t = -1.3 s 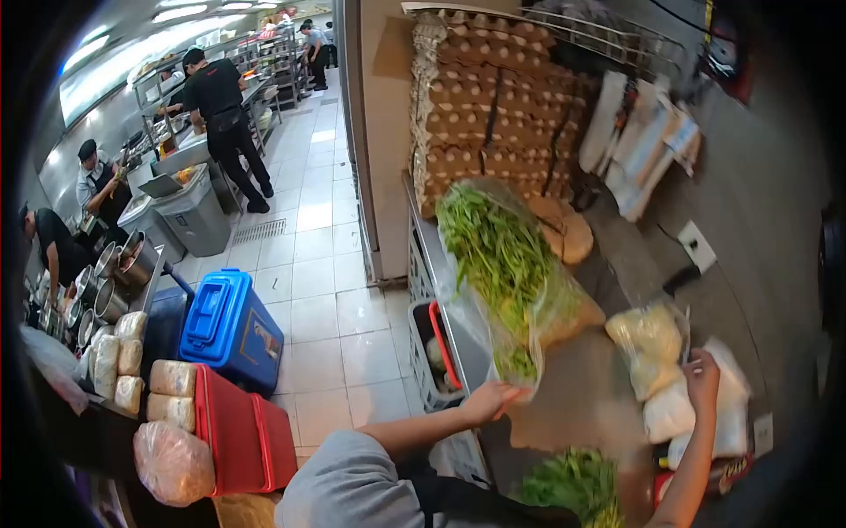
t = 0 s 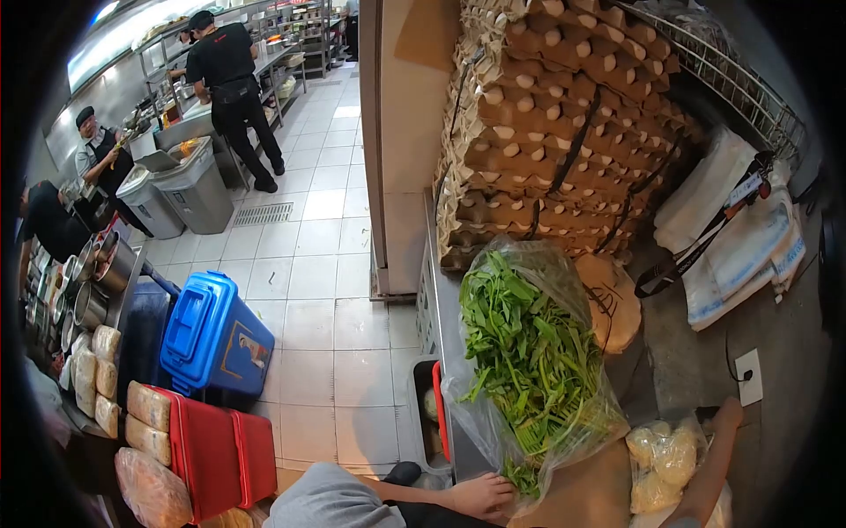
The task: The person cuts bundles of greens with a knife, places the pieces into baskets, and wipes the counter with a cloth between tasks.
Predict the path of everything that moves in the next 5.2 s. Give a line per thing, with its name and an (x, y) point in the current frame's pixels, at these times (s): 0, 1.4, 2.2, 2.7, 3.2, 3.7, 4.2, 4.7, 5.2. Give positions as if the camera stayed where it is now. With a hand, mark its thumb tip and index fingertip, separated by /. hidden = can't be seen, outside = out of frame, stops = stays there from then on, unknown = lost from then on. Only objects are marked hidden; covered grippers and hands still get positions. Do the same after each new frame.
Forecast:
black-handled chef's knife: (705, 414) (643, 500) outside hidden hidden hidden hidden hidden hidden
left hand: (500, 513)/(510, 499) outside (276, 510)/(246, 473) (279, 453)/(243, 423) (282, 116)/(272, 82) (293, 67)/(276, 45) (233, 96)/(232, 56) (203, 72)/(189, 53) (219, 79)/(200, 47)
right hand: (725, 407)/(727, 410) outside/(640, 523) outside (672, 439)/(683, 434) (744, 358)/(734, 356) (745, 366)/(739, 366) (745, 370)/(736, 374) (705, 426)/(719, 420) (683, 436)/(695, 427)

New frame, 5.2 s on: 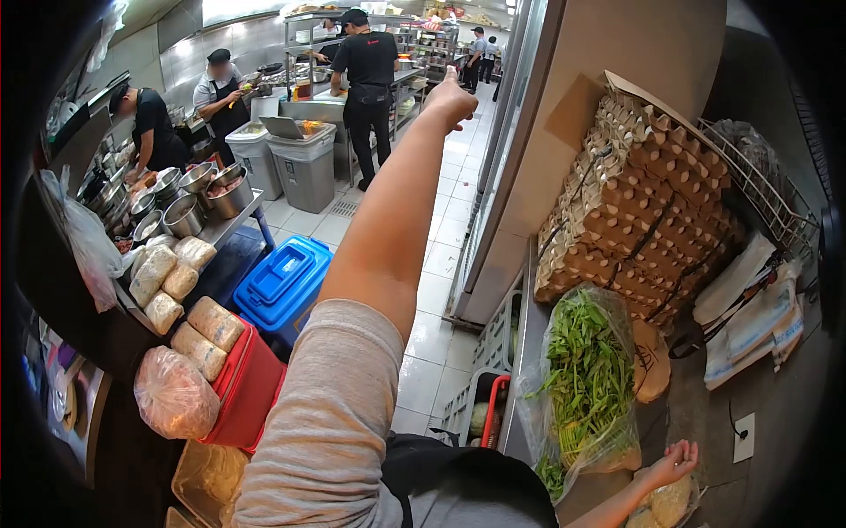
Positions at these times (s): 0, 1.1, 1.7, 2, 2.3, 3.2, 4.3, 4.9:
left hand: (472, 109)/(449, 73) (476, 117)/(458, 79) (371, 55)/(347, 46) (329, 96)/(300, 71) (324, 97)/(295, 72) (320, 174)/(313, 129) outside outside
right hand: (687, 445)/(696, 443) (677, 439)/(685, 438) (672, 416)/(679, 412) (662, 415)/(672, 412) (657, 416)/(667, 413) (654, 414)/(670, 402) outside outside

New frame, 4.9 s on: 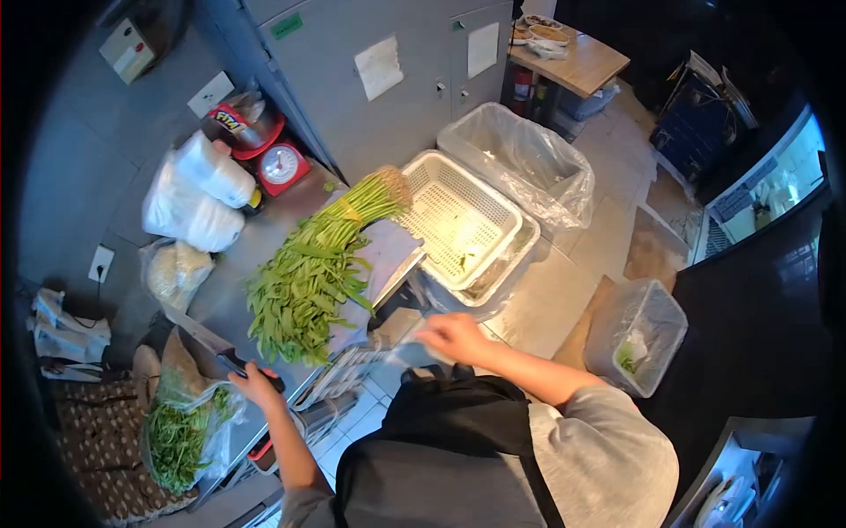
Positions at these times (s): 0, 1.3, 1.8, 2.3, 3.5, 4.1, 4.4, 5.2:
black-handled chef's knife: (219, 348) (377, 223) (362, 244) (349, 244) (347, 238) (285, 218) (300, 227) (300, 227)
bundle of leafy greens: (315, 271) (337, 270) (334, 276) (331, 278) (326, 304) (325, 300) stops
banded bunch of stem ends: (379, 194) (400, 197) (399, 197) (401, 197) (417, 196) stops
left hand: (250, 359)/(242, 362) (356, 259)/(310, 223) (344, 274)/(304, 248) (339, 272)/(306, 249) (343, 272)/(310, 251) (343, 272)/(308, 251) (343, 272)/(308, 251) (349, 273)/(309, 230)
right hand: (419, 337)/(437, 336) (392, 251)/(395, 232) (387, 273)/(369, 245) (372, 271)/(354, 247) (366, 269)/(350, 246) (303, 218)/(293, 209) (324, 212)/(319, 196) (449, 231)/(440, 216)

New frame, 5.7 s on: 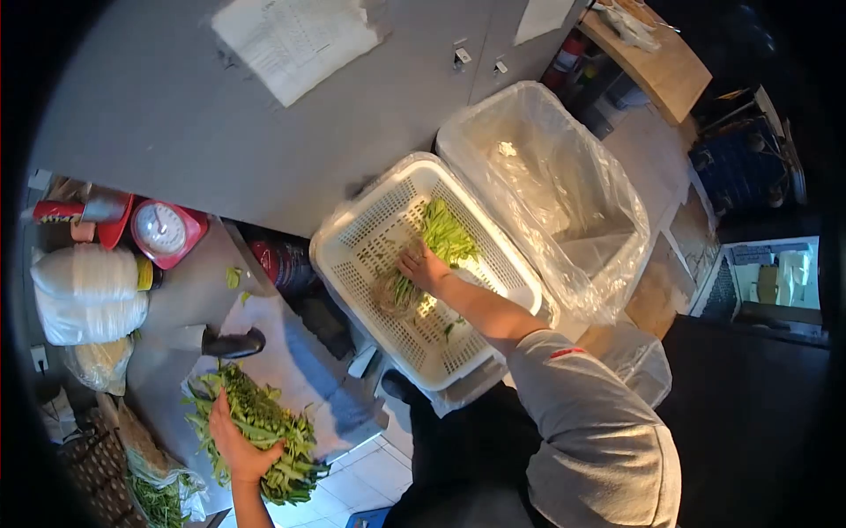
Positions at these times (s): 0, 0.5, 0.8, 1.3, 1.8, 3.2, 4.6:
black-handled chef's knife: (205, 342) (205, 342) (205, 342) (205, 342) (205, 342) (205, 342) (212, 478)
bundle of leafy greens: (258, 433) (244, 447) (245, 460) (251, 465) (230, 500) (394, 233) (398, 233)
banded bunch of stem ends: (428, 256) (465, 226) (575, 146) (555, 203) stops
left hand: (280, 441)/(222, 391) (277, 445)/(218, 396) (279, 447)/(216, 399) (257, 446)/(218, 387) (239, 515)/(189, 463) (377, 251)/(354, 246) outside
right hand: (419, 275)/(400, 263) (464, 273)/(458, 230) (557, 208)/(579, 159) (268, 480)/(263, 458) (242, 511)/(237, 467) (424, 211)/(417, 183) (242, 490)/(226, 481)

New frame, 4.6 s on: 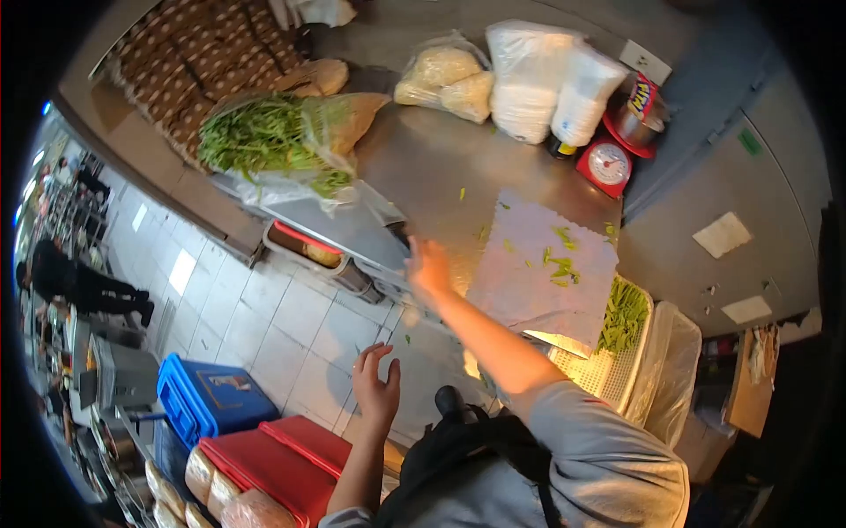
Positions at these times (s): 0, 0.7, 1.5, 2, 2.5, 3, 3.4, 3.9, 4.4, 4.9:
light blue wiping cloth: (545, 271) (544, 267) (476, 208) (441, 189) (478, 274) (635, 371) (667, 407) (678, 405) (658, 399) (586, 314)
left hand: (394, 362)/(388, 349) (519, 309)/(486, 276) (467, 210)/(430, 193) (457, 194)/(436, 189) (504, 290)/(493, 271) (654, 384)/(654, 375) (675, 386)/(680, 390) (671, 388)/(660, 388) (664, 370)/(677, 376) (502, 356)/(492, 334)
right hand: (406, 261)/(412, 240) (585, 278)/(614, 282) (474, 183)/(474, 160) (453, 185)/(446, 174) (500, 293)/(493, 276) (651, 382)/(646, 374) (693, 404)/(694, 403) (702, 401)/(703, 397) (677, 398)/(683, 377) (616, 290)/(627, 276)

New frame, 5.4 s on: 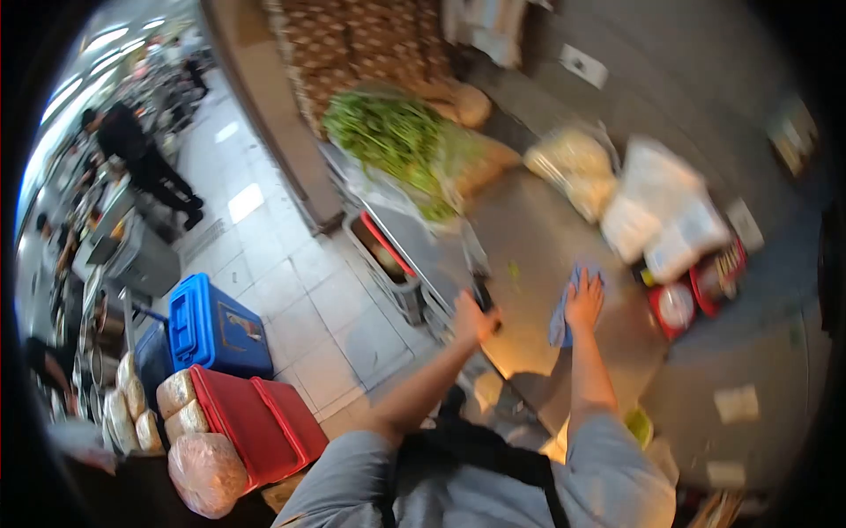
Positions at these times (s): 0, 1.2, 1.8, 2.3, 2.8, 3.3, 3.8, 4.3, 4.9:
black-handled chef's knife: (478, 279) (237, 422) (228, 413) (235, 388) (249, 399) (223, 408) (224, 405) (224, 418) (378, 348)
light blue wiping cloth: (574, 304) (284, 336) (224, 349) (228, 348) (253, 346) (412, 327) (576, 406) (500, 321) (540, 333)
left hand: (498, 312)/(470, 293) (253, 474)/(252, 450) (246, 465)/(245, 442) (243, 440)/(229, 420) (240, 433)/(239, 422) (232, 455)/(222, 439) (231, 451)/(223, 436) (236, 461)/(226, 447) (378, 378)/(370, 350)
right hand: (570, 286)/(587, 269) (281, 326)/(269, 321) (243, 367)/(225, 363) (243, 369)/(226, 359) (267, 364)/(259, 356) (419, 329)/(417, 309) (572, 390)/(598, 388) (478, 318)/(499, 298) (525, 334)/(543, 312)

